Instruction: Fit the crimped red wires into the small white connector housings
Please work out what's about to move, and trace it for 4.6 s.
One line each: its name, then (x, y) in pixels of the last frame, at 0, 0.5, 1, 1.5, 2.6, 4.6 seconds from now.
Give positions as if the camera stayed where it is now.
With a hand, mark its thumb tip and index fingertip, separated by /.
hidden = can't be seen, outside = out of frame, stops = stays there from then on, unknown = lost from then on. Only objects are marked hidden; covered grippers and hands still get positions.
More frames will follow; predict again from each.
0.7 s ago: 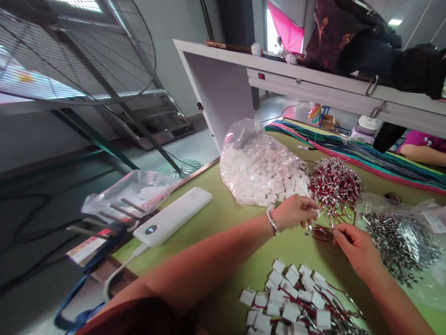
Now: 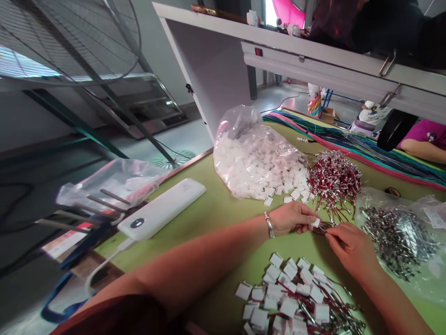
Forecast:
white connector housing: (316, 222) (318, 231) (313, 240) (306, 256) stops
crimped red wire: (325, 232) (324, 236) (321, 246) (316, 263) (316, 263) hidden
crimped red wire: hidden hidden hidden (315, 225) (327, 227) (326, 259)
left hand: (320, 222)/(321, 223) (322, 230)/(322, 229) (318, 223)/(312, 211) (294, 207)/(295, 202) (318, 219)/(323, 214) (318, 264)/(310, 269)
right hand: (329, 233)/(325, 237) (328, 235)/(328, 246) (320, 251)/(318, 258) (319, 228)/(317, 230) (329, 229)/(326, 237) (325, 230)/(324, 236)

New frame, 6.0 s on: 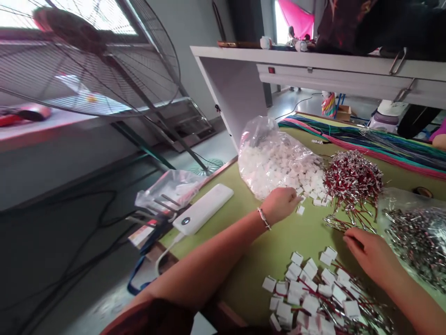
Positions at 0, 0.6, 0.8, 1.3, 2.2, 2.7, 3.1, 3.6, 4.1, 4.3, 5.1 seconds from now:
white connector housing: hidden (323, 200) (328, 217) (333, 226) (326, 256) (330, 252) (330, 252) (330, 252) (330, 252) (330, 252) hidden
white connector housing: hidden hidden hidden hidden hidden hidden (336, 218) (337, 225) (338, 232) (337, 233) (330, 251)
crimped red wire: (341, 231) (342, 230) (341, 231) (344, 231) (337, 255) (345, 267) hidden hidden hidden hidden hidden
crimped red wire: hidden hidden hidden hidden hidden (347, 227) (349, 227) (344, 233) (346, 238) (346, 239) hidden
left hand: (302, 199)/(297, 202) (324, 209)/(325, 204) (333, 212)/(332, 214) (338, 224)/(332, 223) (333, 247)/(327, 243) (320, 207)/(317, 208) (334, 213)/(339, 214) (340, 222)/(341, 222) (340, 229)/(341, 232) (340, 224)/(339, 217) (311, 205)/(312, 200)
right hand: (346, 239)/(344, 243) (346, 234)/(344, 241) (346, 235)/(347, 243) (350, 235)/(351, 244) (338, 256)/(342, 269) (353, 230)/(353, 236) (352, 231)/(351, 234) (345, 234)/(346, 246) (341, 235)/(347, 250) (340, 240)/(346, 256) (346, 229)/(345, 231)

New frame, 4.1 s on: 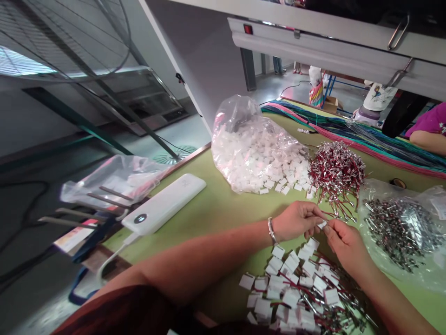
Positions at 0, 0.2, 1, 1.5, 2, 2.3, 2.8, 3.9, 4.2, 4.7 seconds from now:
white connector housing: (322, 224) (320, 225) (313, 243) (313, 243) (313, 243) (313, 243) (313, 243) (313, 243) (313, 243) hidden
white connector housing: hidden hidden hidden (315, 211) (315, 216) (317, 220) (315, 229) (297, 241) stops
white connector housing: hidden hidden hidden hidden hidden hidden hidden (315, 214) (314, 213) (317, 226)
crimped red wire: hidden hidden (324, 216) (326, 221) (325, 221) (326, 223) (323, 233) hidden hidden hidden
crimped red wire: hidden hidden hidden hidden hidden hidden hidden (326, 219) (325, 220) (324, 228)
left hand: (324, 222)/(324, 224) (324, 217)/(323, 209) (296, 197)/(296, 192) (320, 208)/(316, 208) (322, 210)/(316, 214) (325, 219)/(316, 218) (322, 218)/(313, 214) (322, 208)/(318, 210) (322, 208)/(317, 210) (324, 225)/(319, 224)
right hand: (325, 228)/(330, 242) (323, 232)/(328, 248) (330, 221)/(328, 223) (329, 224)/(328, 233) (331, 226)/(331, 235) (331, 226)/(331, 236) (322, 237)/(321, 244) (327, 220)/(329, 233) (329, 223)/(327, 232) (325, 228)/(330, 241)

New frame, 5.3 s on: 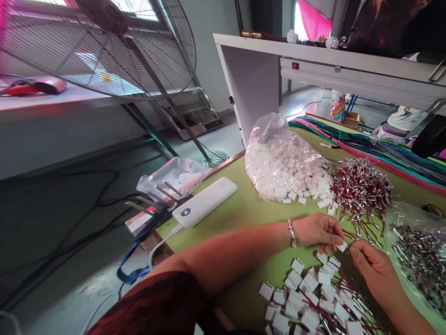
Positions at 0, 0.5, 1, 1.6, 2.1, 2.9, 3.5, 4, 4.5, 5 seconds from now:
white connector housing: (341, 247) (338, 247) (323, 249) stops
white connector housing: hidden hidden hidden (329, 214) (335, 228) (340, 241) (327, 259) hidden hidden hidden
white connector housing: hidden hidden hidden hidden hidden hidden hidden hidden (327, 218) (337, 228)
crimped red wire: (350, 249) (345, 249) (337, 260) hidden hidden hidden hidden hidden hidden hidden
crimped red wire: hidden hidden (339, 233) (350, 233) (347, 239) (347, 244) (335, 260) hidden hidden hidden
left hand: (350, 247)/(342, 243) (343, 241)/(338, 237) (319, 209)/(321, 211) (332, 212)/(335, 211) (341, 223)/(337, 224) (351, 241)/(339, 238) (326, 205)/(319, 205) (307, 206)/(307, 202) (329, 223)/(332, 219) (343, 228)/(339, 224)
right hand: (349, 249)/(352, 265) (344, 252)/(345, 266) (347, 239)/(344, 239) (354, 241)/(349, 232) (351, 245)/(349, 251) (351, 248)/(351, 259) (340, 252)/(340, 262) (352, 240)/(349, 238) (352, 241)/(348, 243) (351, 245)/(345, 249)

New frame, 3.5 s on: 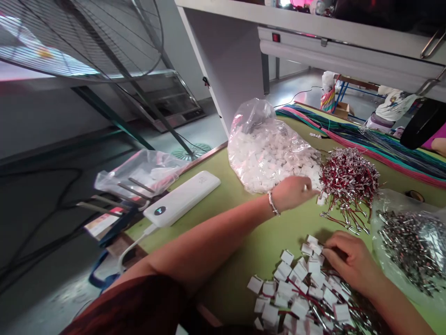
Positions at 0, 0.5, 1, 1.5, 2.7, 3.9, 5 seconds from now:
white connector housing: hidden hidden (318, 208) (327, 219) (332, 227) (289, 243) (289, 243)
white connector housing: hidden hidden hidden hidden hidden (315, 204) (327, 217)
crimped red wire: hidden (336, 223) (337, 225) (336, 231) (337, 231) (303, 249) hidden
left hand: (317, 196)/(309, 196) (297, 198)/(297, 193) (319, 214)/(323, 210) (333, 218)/(329, 215) (340, 227)/(335, 225) (312, 207)/(317, 203) (330, 225)/(332, 218)
right hand: (330, 241)/(330, 251) (341, 229)/(338, 227) (342, 230)/(338, 232) (340, 234)/(335, 238) (336, 234)/(333, 240) (337, 228)/(336, 230) (342, 233)/(338, 235)

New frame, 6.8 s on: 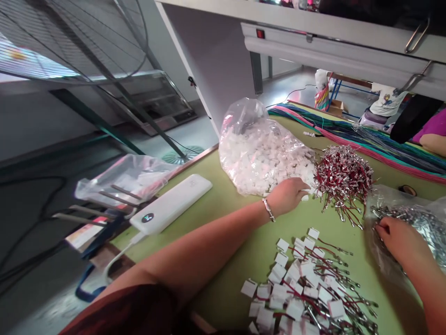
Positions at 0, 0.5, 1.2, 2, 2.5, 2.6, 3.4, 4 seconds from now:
white connector housing: (305, 196) (318, 207) (316, 206) (317, 205) (322, 208) (321, 210) (322, 212) hidden
crimped dark wire: (376, 228) (362, 214) (347, 210) (335, 214) (334, 213) (333, 214) (329, 215) hidden
left hand: (307, 191)/(310, 193) (318, 208)/(322, 205) (316, 207)/(321, 204) (320, 203)/(323, 197) (325, 207)/(325, 206) (327, 210)/(324, 208) (327, 212)/(322, 210) (326, 219)/(326, 212)
right hand: (381, 226)/(384, 234) (366, 217)/(364, 217) (351, 208)/(351, 210) (339, 214)/(338, 216) (337, 215)/(336, 216) (335, 216)/(333, 217) (328, 215)/(328, 222) (380, 235)/(391, 241)

